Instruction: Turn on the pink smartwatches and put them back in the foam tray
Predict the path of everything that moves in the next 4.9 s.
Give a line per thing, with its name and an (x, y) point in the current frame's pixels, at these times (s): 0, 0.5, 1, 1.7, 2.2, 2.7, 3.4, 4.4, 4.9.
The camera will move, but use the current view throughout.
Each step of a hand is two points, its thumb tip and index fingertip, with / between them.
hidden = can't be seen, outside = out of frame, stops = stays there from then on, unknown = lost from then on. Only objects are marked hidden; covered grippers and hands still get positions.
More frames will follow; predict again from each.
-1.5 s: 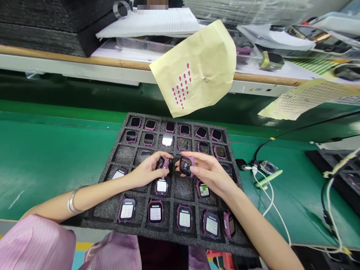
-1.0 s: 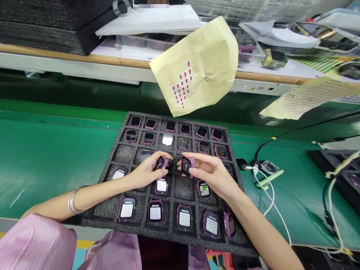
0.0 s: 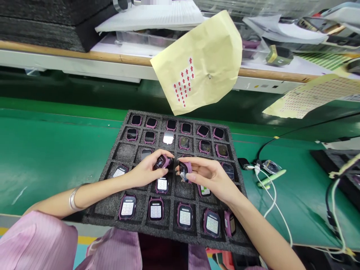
pink smartwatch: (185, 170) (186, 168) (185, 164) (187, 162) (182, 165) (184, 168) (186, 167) stops
left hand: (167, 170)/(172, 157) (165, 169)/(170, 156) (168, 164)/(170, 149) (164, 163)/(170, 148) (169, 166)/(167, 156) (169, 167)/(169, 155) stops
right hand: (185, 174)/(178, 158) (185, 174)/(180, 157) (187, 162)/(179, 151) (187, 163)/(182, 148) (185, 170)/(179, 153) (184, 175)/(179, 156) stops

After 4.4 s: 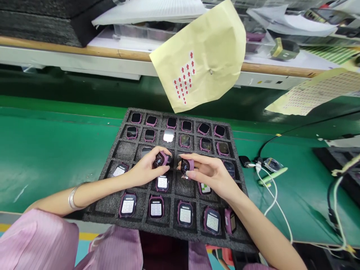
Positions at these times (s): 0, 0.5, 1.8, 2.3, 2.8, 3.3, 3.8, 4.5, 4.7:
left hand: (167, 168)/(169, 156) (167, 168)/(170, 156) (166, 165)/(172, 148) (169, 166)/(169, 153) (167, 166)/(169, 155) (165, 169)/(170, 158) (166, 168)/(170, 157) (166, 166)/(170, 152) (163, 166)/(169, 155)
right hand: (185, 173)/(180, 156) (187, 174)/(181, 155) (187, 166)/(182, 148) (189, 165)/(184, 142) (187, 171)/(183, 154) stops

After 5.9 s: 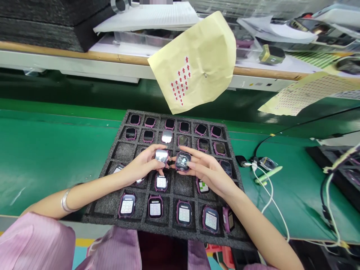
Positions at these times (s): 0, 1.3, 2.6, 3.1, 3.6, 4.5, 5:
pink smartwatch: (162, 157) (164, 160) hidden (120, 152) stops
pink smartwatch: (183, 160) (187, 166) (184, 184) stops
pink smartwatch: hidden hidden (143, 154) (149, 153) (149, 151) (152, 158) (151, 156)
pink smartwatch: hidden hidden (163, 159) (177, 149) (179, 155) (177, 161) (178, 161)
left hand: (165, 164)/(168, 148) (170, 162)/(172, 153) (146, 156)/(141, 150) (156, 146)/(155, 150) (161, 154)/(162, 142) (158, 163)/(163, 149) (158, 161)/(162, 148)
right hand: (187, 162)/(179, 145) (191, 157)/(179, 151) (156, 165)/(157, 163) (176, 145)/(172, 134) (181, 155)/(172, 141) (178, 161)/(169, 149) (180, 160)/(170, 147)

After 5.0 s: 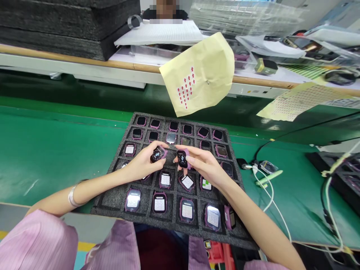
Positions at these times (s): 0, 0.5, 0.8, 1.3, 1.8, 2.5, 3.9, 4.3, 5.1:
pink smartwatch: (157, 154) (159, 153) (159, 153) (158, 154) (162, 154) (164, 158) hidden (147, 152) (147, 152)
pink smartwatch: (183, 158) (182, 158) (182, 159) (185, 164) (184, 158) (184, 161) (167, 158) (167, 158) hidden
pink smartwatch: (189, 160) (189, 160) (189, 160) (189, 160) (189, 160) (189, 160) (189, 160) (189, 156) (189, 149)
pink smartwatch: (208, 166) (208, 166) (208, 166) (208, 166) (208, 166) (208, 166) (208, 166) (210, 167) (212, 153)
left hand: (164, 158)/(168, 147) (164, 158)/(168, 146) (163, 159)/(168, 148) (164, 161)/(168, 149) (163, 157)/(168, 145) (165, 161)/(169, 151) (160, 158)/(154, 146) (196, 162)/(192, 158) (201, 150)/(196, 143)
right hand: (185, 157)/(176, 146) (185, 157)/(175, 147) (183, 158)/(175, 148) (187, 163)/(176, 151) (186, 156)/(177, 145) (184, 160)/(177, 145) (213, 161)/(210, 161) (207, 168)/(211, 164) (213, 155)/(205, 143)

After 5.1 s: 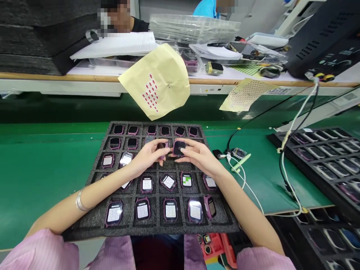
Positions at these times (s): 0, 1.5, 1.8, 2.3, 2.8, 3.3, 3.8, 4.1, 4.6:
pink smartwatch: (162, 149) (161, 153) (160, 152) (162, 153) (159, 150) (159, 150) (164, 154) stops
pink smartwatch: (179, 148) (180, 155) stops
left hand: (171, 147)/(169, 141) (166, 157)/(169, 146) (165, 155)/(168, 144) (166, 157)/(169, 145) (164, 155)/(167, 144) (166, 156)/(166, 142) (164, 157)/(167, 146) (166, 158)/(169, 147) (169, 157)/(170, 149)
right hand: (181, 150)/(175, 140) (182, 156)/(177, 145) (181, 158)/(177, 146) (182, 156)/(177, 145) (182, 155)/(178, 144) (182, 156)/(176, 144) (182, 152)/(177, 143) (182, 154)/(178, 144) (184, 150)/(178, 144)

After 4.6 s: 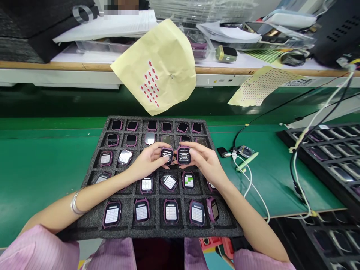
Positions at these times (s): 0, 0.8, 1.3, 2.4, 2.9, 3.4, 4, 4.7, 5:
pink smartwatch: (166, 156) (166, 155) (170, 160) (168, 185) stops
pink smartwatch: (183, 155) (193, 184) stops
pink smartwatch: (112, 140) (112, 140) (112, 140) (106, 159) (121, 161) (137, 164) (138, 162) (134, 160) (132, 160)
pink smartwatch: hidden (206, 161) (208, 161) (210, 166) (185, 156) (189, 166) (176, 163) (178, 162) (179, 163)
left hand: (171, 158)/(171, 147) (173, 155)/(171, 149) (174, 170)/(175, 150) (112, 159)/(105, 157) unknown
right hand: (187, 150)/(180, 143) (203, 153)/(200, 151) (201, 157)/(203, 154) (210, 166)/(208, 159) (192, 157)/(179, 142) (194, 168)/(175, 149) (179, 163)/(169, 149) (180, 163)/(172, 149) (181, 164)/(172, 150)

